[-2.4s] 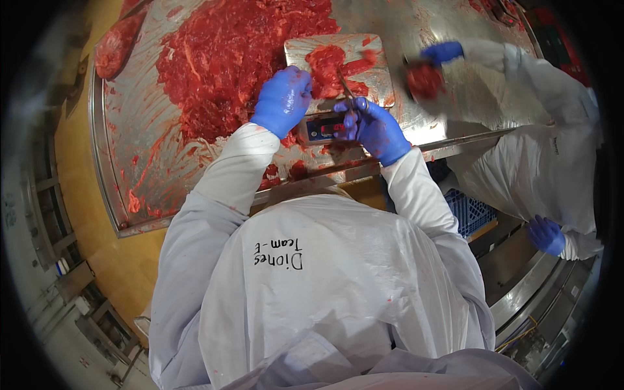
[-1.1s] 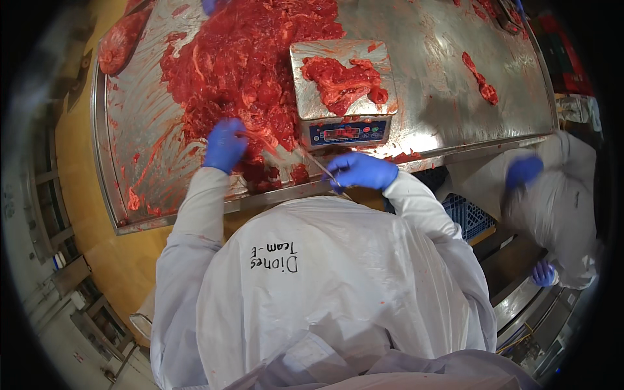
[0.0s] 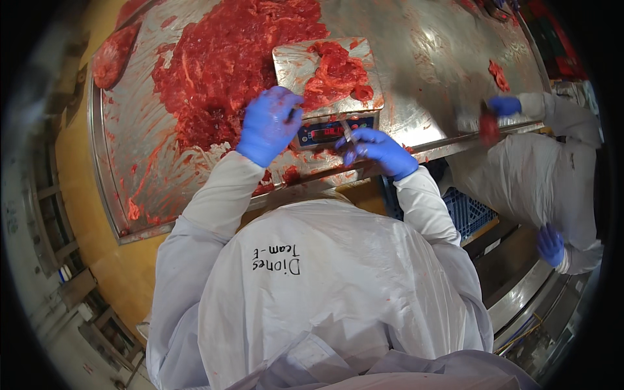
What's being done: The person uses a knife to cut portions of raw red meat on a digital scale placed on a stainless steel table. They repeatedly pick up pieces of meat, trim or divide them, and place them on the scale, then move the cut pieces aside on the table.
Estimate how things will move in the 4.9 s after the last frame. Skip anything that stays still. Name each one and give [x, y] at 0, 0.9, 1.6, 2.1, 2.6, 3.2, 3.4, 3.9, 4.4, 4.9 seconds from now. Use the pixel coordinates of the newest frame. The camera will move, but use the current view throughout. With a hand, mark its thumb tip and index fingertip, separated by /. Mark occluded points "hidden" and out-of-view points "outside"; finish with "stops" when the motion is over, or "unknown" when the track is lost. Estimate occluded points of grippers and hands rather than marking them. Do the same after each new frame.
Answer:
metal scissors: [348, 134] [340, 125] [341, 139] [333, 113] [333, 113] [297, 165] [352, 157] [286, 129] [385, 95] [394, 124]
ragged red meat portion: [335, 75] [333, 75] [336, 75] [335, 74] [334, 74] [411, 54] stops
left hand: [298, 109]/[298, 104] [301, 116]/[304, 109] [306, 110]/[303, 106] [311, 106]/[309, 98] [304, 117]/[304, 107] [250, 125]/[248, 114] [237, 111]/[230, 95] [273, 83]/[275, 56] [182, 137]/[171, 133] [243, 147]/[247, 142]
right hand: [351, 154]/[340, 149] [349, 140]/[339, 144] [348, 154]/[335, 155] [342, 128]/[329, 129] [341, 127]/[331, 128] [311, 177]/[302, 172] [363, 162]/[356, 153] [302, 136]/[296, 113] [379, 109]/[393, 87] [386, 129]/[400, 116]

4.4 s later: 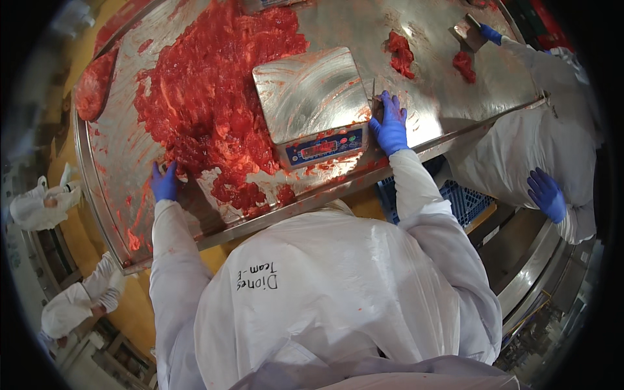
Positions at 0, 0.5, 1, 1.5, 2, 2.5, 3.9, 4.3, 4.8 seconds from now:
metal scissors: [374, 101] [386, 130] [391, 126] [336, 128] [313, 138] [326, 190] [336, 133] [263, 147] [390, 122]
lobed red meat portion: hidden hidden [334, 94] [322, 94] [318, 97] [323, 96] [329, 96] [408, 79] [408, 79]
left hand: [176, 160]/[165, 157] [237, 169]/[240, 163] [305, 94]/[311, 76] [285, 122]/[283, 108] [278, 143]/[280, 134] [199, 170]/[194, 153] [300, 135]/[302, 129] [251, 131]/[251, 119] [252, 183]/[248, 170]
right hand: [370, 117]/[382, 93] [377, 137]/[391, 122] [381, 138]/[387, 129] [341, 150]/[332, 149] [320, 148]/[310, 149] [337, 195]/[330, 188] [346, 158]/[338, 151] [277, 153]/[268, 120] [374, 132]/[383, 121]

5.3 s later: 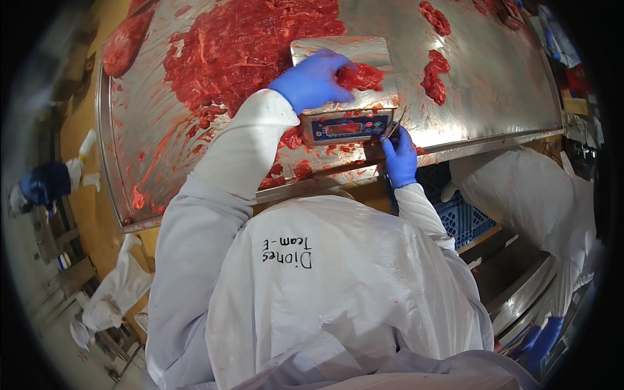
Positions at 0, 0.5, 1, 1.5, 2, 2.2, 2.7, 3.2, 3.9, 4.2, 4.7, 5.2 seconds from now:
metal scissors: [397, 127] [409, 136] [389, 145] [405, 139] [363, 111] [358, 127] [348, 112] [343, 107] [319, 162] [362, 140] [391, 167] [375, 83]
left hand: [339, 90]/[341, 67] [269, 164]/[270, 164] [270, 177]/[271, 172] [267, 99]/[267, 89] [318, 95]/[316, 90] [323, 90]/[319, 86] [321, 102]/[319, 99] [317, 92]/[315, 88] [246, 144]/[244, 140] [263, 116]/[257, 105] [231, 134]/[223, 114] [316, 96]/[307, 67]
right hand: [385, 140]/[397, 127] [390, 151]/[399, 134] [373, 163]/[381, 142] [392, 149]/[397, 134] [364, 140]/[360, 130] [365, 144]/[352, 143] [357, 121]/[342, 125] [351, 112]/[339, 118] [334, 175]/[325, 167] [368, 163]/[359, 156] [389, 178]/[384, 168] [360, 110]/[358, 99]

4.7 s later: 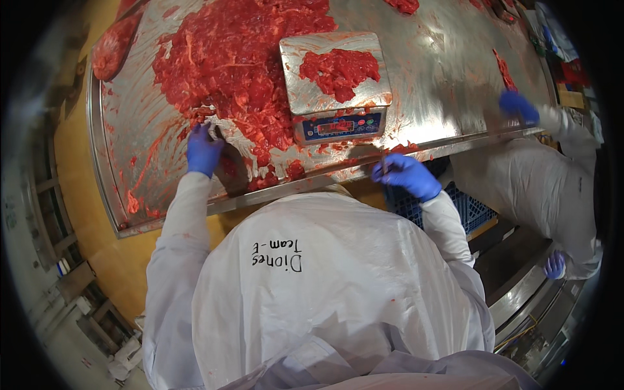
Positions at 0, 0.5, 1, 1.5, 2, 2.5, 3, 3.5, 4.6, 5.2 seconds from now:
metal scissors: [384, 164] [367, 80] [367, 134] [364, 146] [343, 108] [334, 111] [273, 90] [402, 118] [354, 129] [299, 152]
flat red meat portion: [339, 71] [339, 71] [339, 71] [339, 71] [352, 75] [351, 74] [416, 79] stops
left hand: [223, 135]/[214, 114] [307, 95]/[297, 65] [265, 169]/[272, 166] [288, 92]/[291, 79] [313, 106]/[313, 98] [303, 114]/[299, 109] [263, 146]/[261, 136] [273, 115]/[265, 94] [314, 84]/[315, 74] [254, 145]/[254, 140]
right hand: [383, 175]/[378, 165] [352, 108]/[350, 96] [361, 157]/[361, 148] [361, 161]/[360, 150] [347, 140]/[343, 132] [334, 127]/[328, 125] [292, 112]/[291, 81] [386, 126]/[397, 112] [358, 144]/[354, 132] [307, 157]/[305, 160]

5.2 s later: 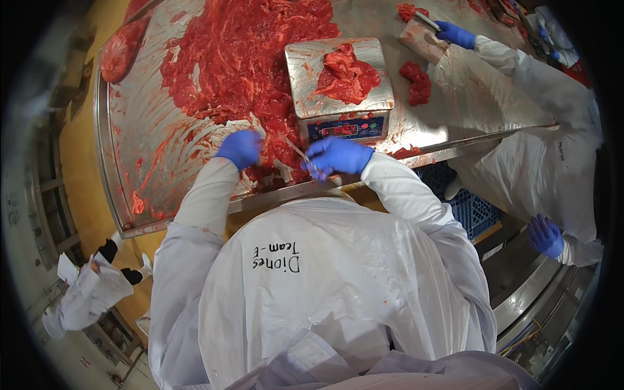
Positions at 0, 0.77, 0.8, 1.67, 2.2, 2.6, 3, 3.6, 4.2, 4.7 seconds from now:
metal scissors: [303, 156] [365, 121] [364, 123] [343, 113] [338, 159] [366, 86] [330, 81] [394, 145] [396, 133] [394, 133]
marbled red meat portion: [347, 76] [347, 76] [347, 76] [346, 81] [350, 80] [363, 75] [364, 73] [437, 69] stops
left hand: [259, 150]/[259, 145] [312, 111]/[315, 105] [314, 102]/[317, 97] [308, 109]/[307, 101] [238, 140]/[233, 136] [338, 90]/[347, 63] [276, 107]/[275, 86] [198, 74]/[192, 74] [243, 138]/[244, 132] [255, 153]/[257, 148]
right hand: [311, 161]/[309, 164] [369, 151]/[359, 143] [365, 153]/[355, 145] [350, 128]/[341, 130] [347, 177]/[338, 168] [367, 111]/[364, 103] [328, 98]/[332, 73] [382, 156]/[393, 145] [382, 146]/[392, 141] [382, 146]/[395, 137]

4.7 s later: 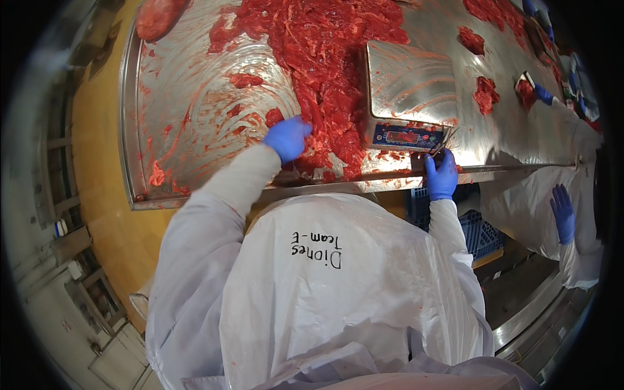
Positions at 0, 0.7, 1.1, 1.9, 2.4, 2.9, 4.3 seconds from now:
metal scissors: [441, 147] [434, 148] [433, 147] [438, 151] [421, 88] [442, 144] [444, 83]
rounded red meat portion: hidden [399, 82] [399, 85] [402, 85] [406, 84] [411, 85] [471, 73]
left hand: [305, 140]/[308, 135] [312, 103]/[312, 89] [369, 100]/[367, 92] [351, 84]/[351, 69] [386, 96]/[396, 70] [309, 166]/[308, 161] [333, 108]/[335, 84]
right hand: [428, 158]/[440, 151] [421, 158]/[436, 149] [421, 160]/[435, 150] [422, 165]/[429, 150] [414, 106]/[414, 97] [425, 156]/[427, 146] [440, 80]/[453, 72]

